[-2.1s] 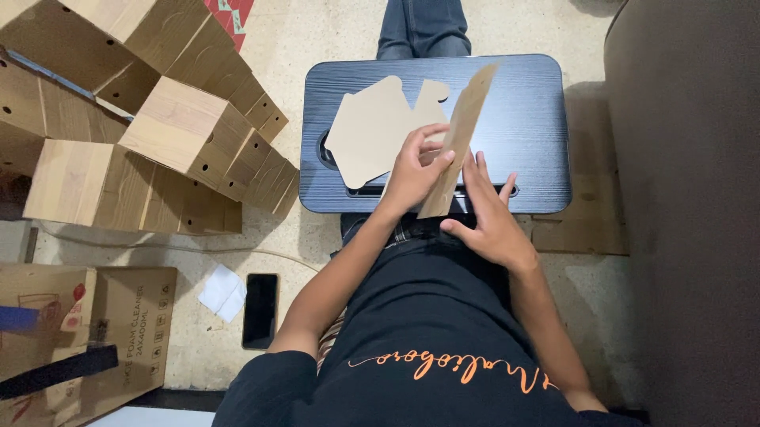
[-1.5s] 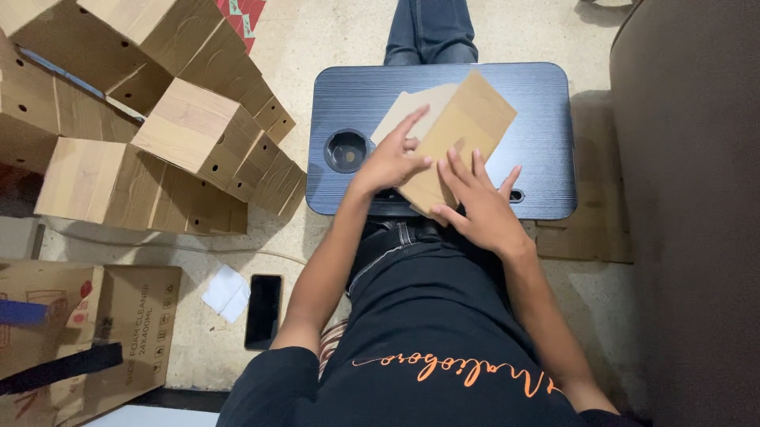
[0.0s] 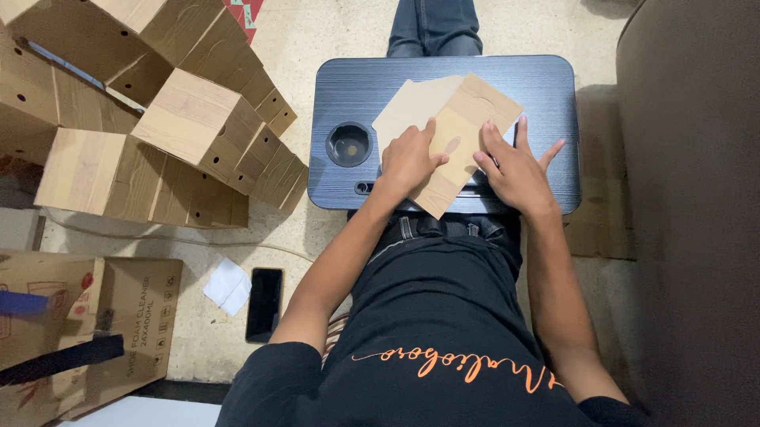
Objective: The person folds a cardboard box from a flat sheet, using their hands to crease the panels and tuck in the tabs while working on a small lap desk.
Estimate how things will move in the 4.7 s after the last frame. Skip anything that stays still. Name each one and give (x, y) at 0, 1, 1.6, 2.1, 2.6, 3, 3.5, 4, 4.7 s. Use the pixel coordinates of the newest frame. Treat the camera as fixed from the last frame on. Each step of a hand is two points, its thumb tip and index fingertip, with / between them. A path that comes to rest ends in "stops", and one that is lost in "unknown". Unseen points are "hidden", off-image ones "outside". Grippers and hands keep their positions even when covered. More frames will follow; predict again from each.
right hand: (474, 151)/(483, 127) (456, 197)/(463, 165) (474, 153)/(497, 123) (454, 195)/(473, 157) (453, 198)/(471, 159) (453, 197)/(471, 159) (468, 167)/(487, 136) (501, 123)/(516, 99) (459, 174)/(497, 130)

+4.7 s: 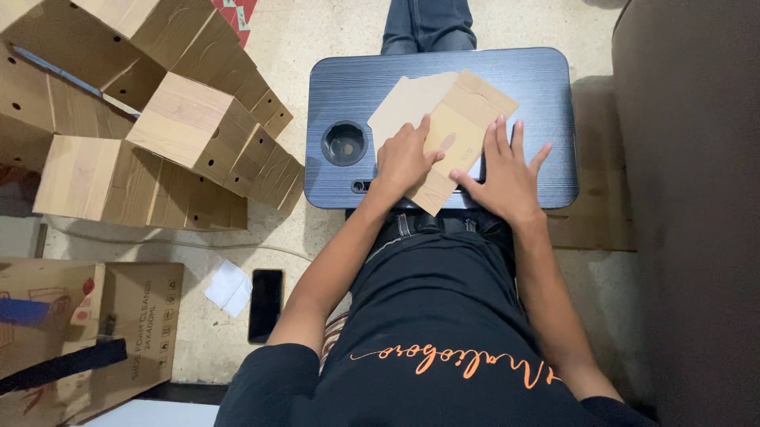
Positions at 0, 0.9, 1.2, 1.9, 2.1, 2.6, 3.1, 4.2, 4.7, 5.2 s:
flat die-cut cardboard box sheet: (446, 135) (448, 135) (466, 107) (475, 161) (460, 158) (438, 157) (447, 142) (450, 120) (449, 126) (447, 125)
left hand: (443, 153)/(427, 117) (445, 151)/(427, 111) (459, 132)/(460, 105) (398, 145)/(405, 149) (378, 151)/(406, 147) (418, 140)/(404, 115) (449, 141)/(437, 108) (457, 122)/(441, 89) (457, 122)/(439, 89) (455, 121)/(432, 89)
right hand: (454, 170)/(492, 125) (480, 154)/(487, 134) (492, 152)/(496, 149) (593, 153)/(563, 112) (539, 163)/(523, 127) (452, 184)/(462, 149) (461, 204)/(462, 174) (463, 195)/(486, 148) (477, 131)/(502, 90) (468, 187)/(488, 144)

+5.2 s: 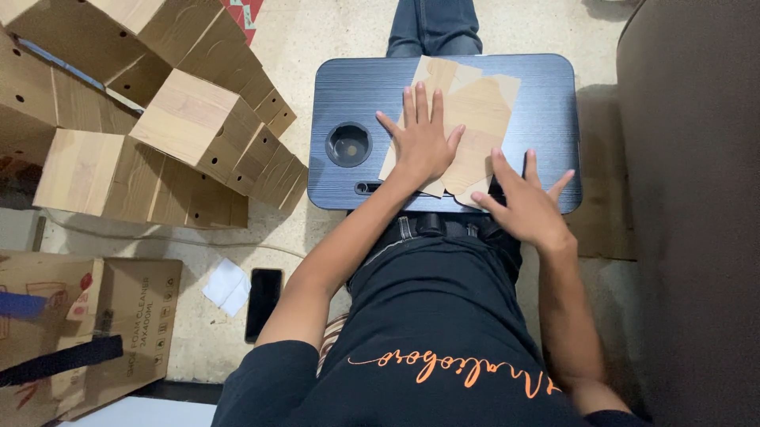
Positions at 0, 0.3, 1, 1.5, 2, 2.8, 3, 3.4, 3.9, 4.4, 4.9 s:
left hand: (462, 126)/(439, 94) (462, 127)/(438, 95) (462, 128)/(432, 95) (462, 128)/(433, 96) (463, 128)/(439, 97) (473, 135)/(446, 99) (473, 135)/(445, 99) (472, 134)/(445, 98) (487, 129)/(454, 99) (471, 134)/(455, 94) (475, 115)/(474, 77)
right hand: (474, 193)/(494, 151) (484, 161)/(506, 124) (467, 198)/(486, 154) (479, 159)/(505, 126) (461, 208)/(482, 162) (473, 190)/(492, 149) (475, 168)/(502, 125) (476, 170)/(501, 134) (481, 172)/(505, 134) (478, 175)/(502, 135) (482, 169)/(502, 136)

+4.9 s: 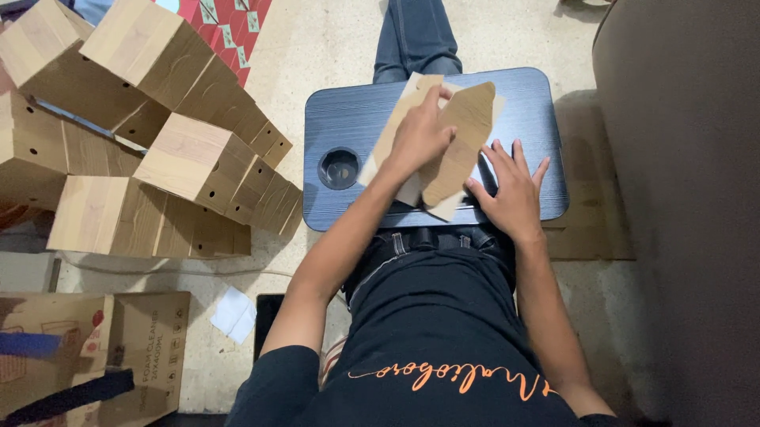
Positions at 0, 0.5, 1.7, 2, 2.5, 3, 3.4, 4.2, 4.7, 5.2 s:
flat die-cut cardboard box sheet: (437, 145) hidden (455, 119) (459, 116) (459, 114) (458, 111) (460, 113) stops
right hand: (466, 182)/(482, 149) (468, 181)/(482, 149) (462, 196)/(466, 193) (459, 197)/(465, 190) (462, 193)/(467, 190) (467, 184)/(473, 182) (471, 166)/(480, 164) (468, 169)/(479, 170) (471, 166)/(483, 167) (473, 166)/(509, 136)

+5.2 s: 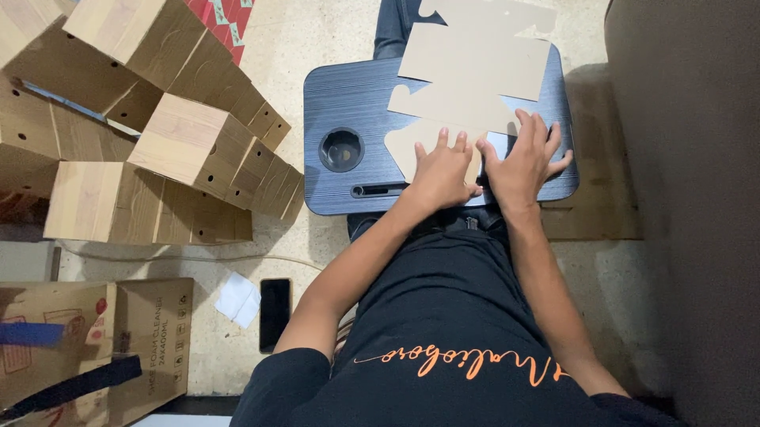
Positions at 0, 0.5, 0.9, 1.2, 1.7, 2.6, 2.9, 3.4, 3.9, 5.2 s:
flat die-cut cardboard box sheet: (468, 93) (483, 98) (484, 99) (484, 96) (482, 95) (469, 111) (458, 120) (448, 138) (440, 138) (445, 132)
left hand: (478, 194)/(468, 147) (464, 198)/(468, 156) (470, 196)/(470, 153) (466, 178)/(465, 160) (459, 184)/(455, 175) (456, 196)/(464, 159) (450, 194)/(456, 159) (455, 195)/(450, 165) (472, 207)/(456, 153) (455, 160)/(456, 149)
right hand: (480, 146)/(518, 113) (476, 146)/(517, 100) (478, 155)/(509, 102) (477, 153)/(505, 104) (471, 154)/(499, 98) (458, 163)/(456, 142) (458, 201)/(456, 168) (458, 226)/(474, 170) (455, 227)/(474, 163) (451, 205)/(457, 167)

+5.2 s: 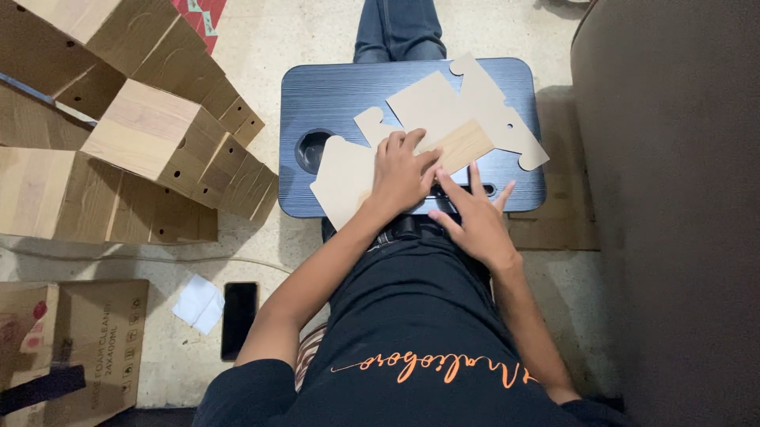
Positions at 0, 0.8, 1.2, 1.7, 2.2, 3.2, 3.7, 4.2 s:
flat die-cut cardboard box sheet: (427, 140) (427, 142) (415, 151) (410, 158) (405, 151) (399, 125) stops
left hand: (435, 168)/(436, 157) (448, 179)/(435, 154) (432, 199)/(420, 162) (422, 199)/(420, 170) (416, 192)/(424, 170) (440, 194)/(475, 154) (445, 190)/(477, 162) (448, 196)/(473, 164)
right hand: (431, 213)/(438, 175) (461, 161)/(495, 123) (496, 234)/(516, 163) (514, 221)/(517, 185) (497, 195)/(502, 145) (479, 159)/(493, 138) (491, 155)/(494, 137) (511, 151)/(495, 134)

